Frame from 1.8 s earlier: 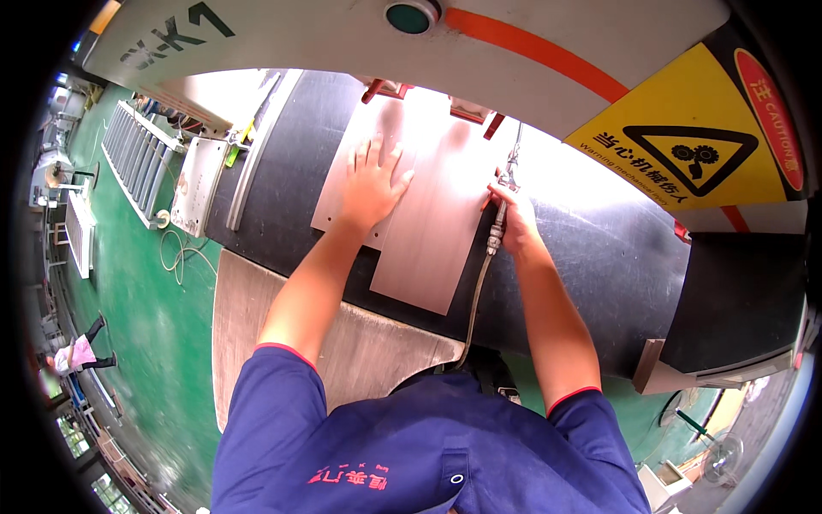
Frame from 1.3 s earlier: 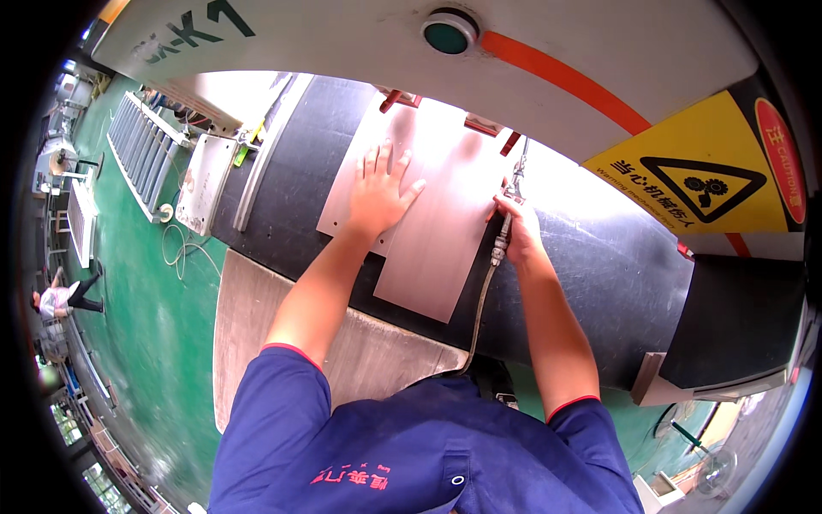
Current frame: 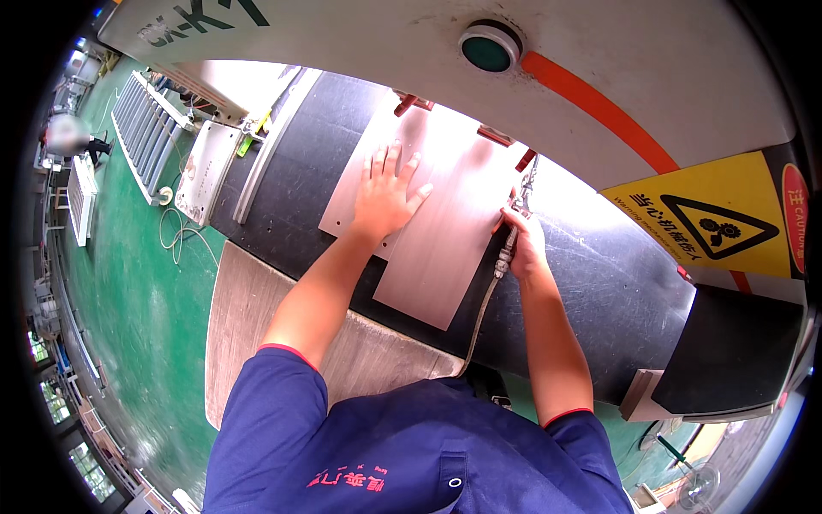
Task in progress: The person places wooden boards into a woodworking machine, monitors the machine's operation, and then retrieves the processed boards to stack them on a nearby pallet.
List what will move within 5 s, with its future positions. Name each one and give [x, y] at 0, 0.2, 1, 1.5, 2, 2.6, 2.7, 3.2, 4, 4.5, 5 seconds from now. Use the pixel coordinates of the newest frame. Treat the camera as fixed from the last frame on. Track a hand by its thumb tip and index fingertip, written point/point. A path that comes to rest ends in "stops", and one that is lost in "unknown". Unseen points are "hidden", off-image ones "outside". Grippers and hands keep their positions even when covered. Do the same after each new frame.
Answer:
air blow gun: [520, 208] [520, 207] [520, 206] [520, 208] [501, 284] [466, 274] [470, 273] [465, 277] [488, 314] [503, 306] [469, 337]
plain long wooden board: [446, 234] [447, 234] [446, 235] [446, 235] [456, 238] [456, 231] [458, 226] hidden hidden [455, 236] [436, 248]
right hand: [504, 208]/[505, 192] [505, 208]/[505, 194] [505, 206]/[506, 207] [505, 208]/[505, 208] [484, 292]/[477, 298] [445, 305]/[435, 301] [449, 303]/[430, 297] [448, 300]/[417, 298] [475, 335]/[450, 340] [494, 308]/[478, 320] [464, 348]/[451, 359]

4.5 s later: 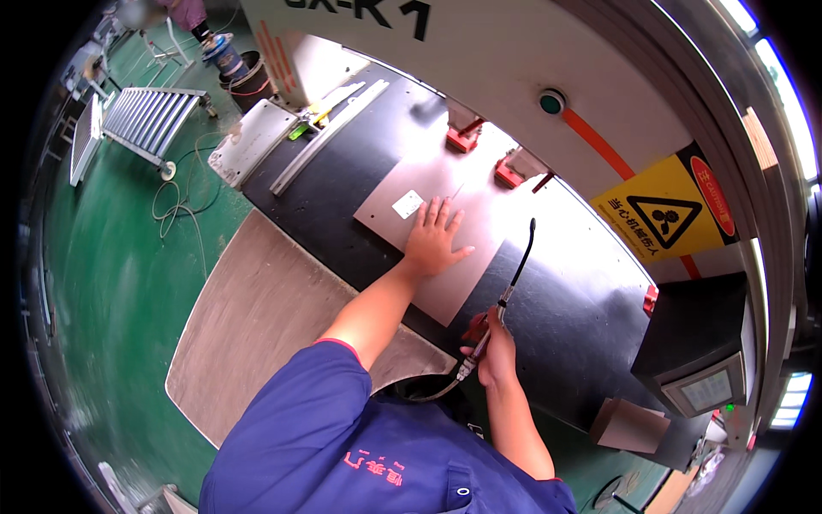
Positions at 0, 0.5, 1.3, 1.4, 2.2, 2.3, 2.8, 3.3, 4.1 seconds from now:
air blow gun: [501, 308] [470, 332] [362, 369] [361, 370] [445, 384] [447, 387] [458, 388] [458, 381] [445, 375]
left hand: [469, 247]/[461, 210] [411, 323]/[407, 292] [357, 383]/[346, 356] [358, 383]/[346, 356] [349, 385]/[338, 359] stops
right hand: [494, 308]/[478, 320] [464, 341]/[448, 354] [361, 384]/[378, 400] [360, 385]/[377, 401] [440, 388]/[430, 402] [440, 391]/[431, 405] [451, 391]/[438, 405] [451, 387]/[438, 401] [438, 382]/[427, 398]

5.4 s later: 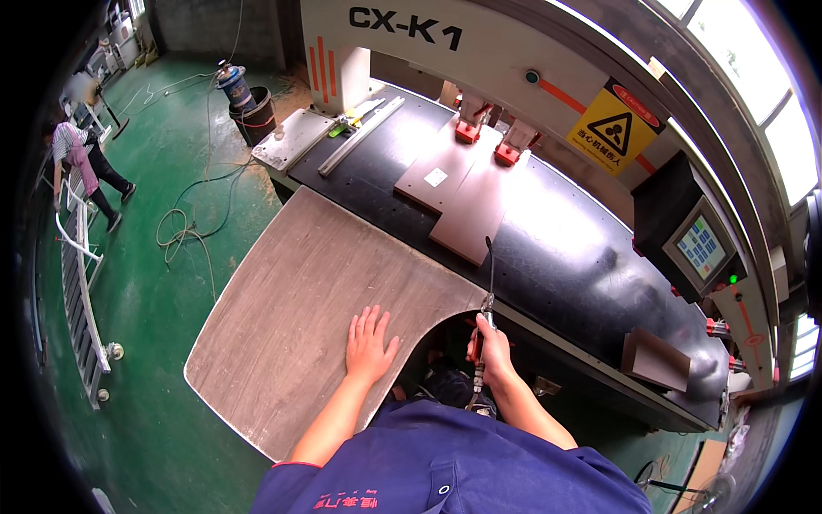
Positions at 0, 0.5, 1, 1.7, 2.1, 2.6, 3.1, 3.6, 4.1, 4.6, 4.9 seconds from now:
air blow gun: [487, 308] [483, 310] [502, 313] [506, 316] [506, 295] [523, 287] [510, 284] [489, 316] [511, 368] [597, 404] [622, 399]
plain long wooden board: [474, 209] [474, 209] [474, 209] [474, 209] [474, 211] [488, 219] [494, 222] [471, 251] [518, 302] [634, 358] [663, 372]
right hand: [482, 313]/[474, 334] [478, 316]/[470, 337] [496, 316]/[487, 337] [499, 324]/[499, 347] [500, 300]/[499, 322] [512, 289]/[508, 301] [495, 296]/[496, 300] [468, 332]/[472, 333] [485, 373]/[489, 359] [575, 398]/[582, 390] [613, 386]/[614, 390]

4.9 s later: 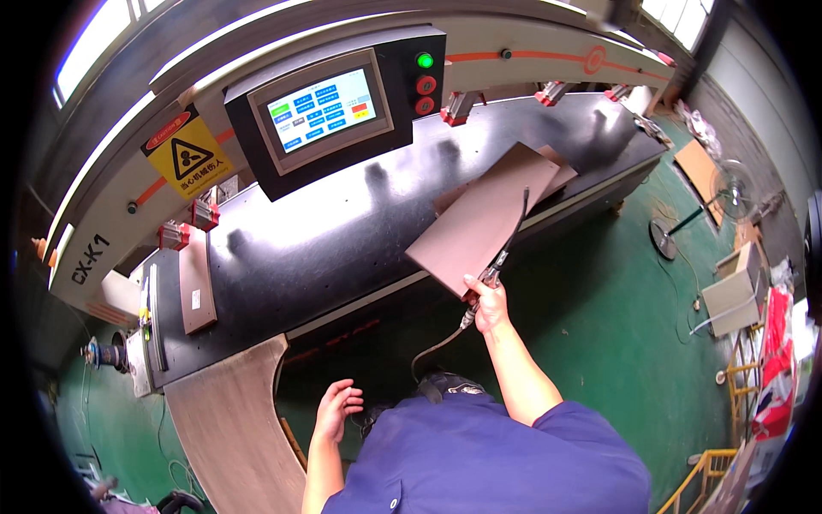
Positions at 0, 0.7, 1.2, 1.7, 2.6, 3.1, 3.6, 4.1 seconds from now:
air blow gun: [491, 274] [498, 237] [449, 307] outside hidden hidden hidden hidden
plain long wooden board: [485, 216] [504, 193] [486, 236] hidden hidden hidden hidden hidden
left hand: [347, 389]/[350, 381] [389, 414]/[391, 409] [403, 475]/[405, 470] outside outside outside unknown
right hand: [465, 277]/[473, 276] [475, 236]/[484, 238] [429, 305]/[433, 313] outside outside unknown

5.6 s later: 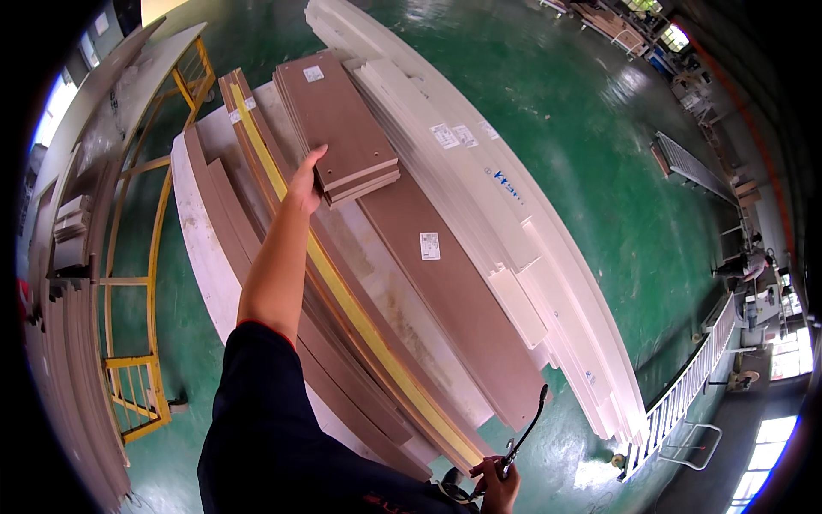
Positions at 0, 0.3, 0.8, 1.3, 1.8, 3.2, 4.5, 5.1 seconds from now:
air blow gun: [507, 459] [503, 459] [499, 452] [527, 420] [561, 505] outside outside outside
stack of wooden boards: [335, 125] [341, 158] [347, 199] [345, 319] [587, 507] hidden hidden hidden
left hand: [324, 146]/[331, 153] [319, 176]/[332, 181] [324, 223]/[335, 222] [312, 388]/[319, 326] outside/[480, 490] outside outside outside
right hand: [489, 461]/[486, 461] [483, 462]/[479, 463] [481, 451]/[479, 454] [506, 424]/[503, 426] [549, 509]/[542, 509] outside outside outside

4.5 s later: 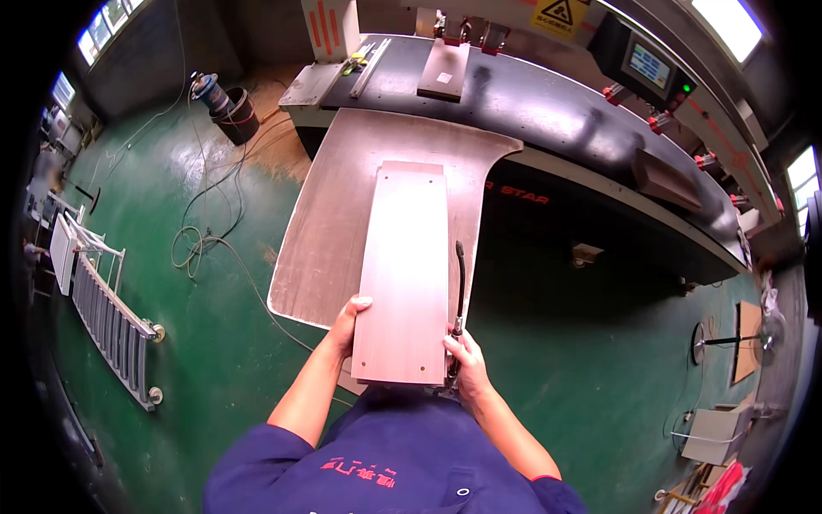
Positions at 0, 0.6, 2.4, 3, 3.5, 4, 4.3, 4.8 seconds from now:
air blow gun: [457, 332] [451, 286] [524, 292] [475, 276] [548, 237] [631, 221] [650, 241] [640, 228]
stack of wooden boards: [405, 270] [398, 232] [474, 256] [448, 238] [478, 263] stops
long wooden board with white label: hidden hidden [374, 258] [354, 254] [416, 222] [567, 231] [574, 206] [560, 178]
left hand: [366, 303]/[385, 304] [371, 265]/[358, 249] [332, 307]/[328, 301] [304, 289]/[300, 315] [343, 237]/[321, 278] [529, 167]/[492, 173] [547, 151]/[513, 148] [533, 123]/[513, 126]
right hand: [444, 341]/[441, 327] [435, 296]/[440, 294] [505, 308]/[501, 292] [461, 294]/[463, 283] [534, 245]/[533, 242] [635, 231]/[616, 225] [645, 252]/[626, 235] [629, 232]/[619, 223]

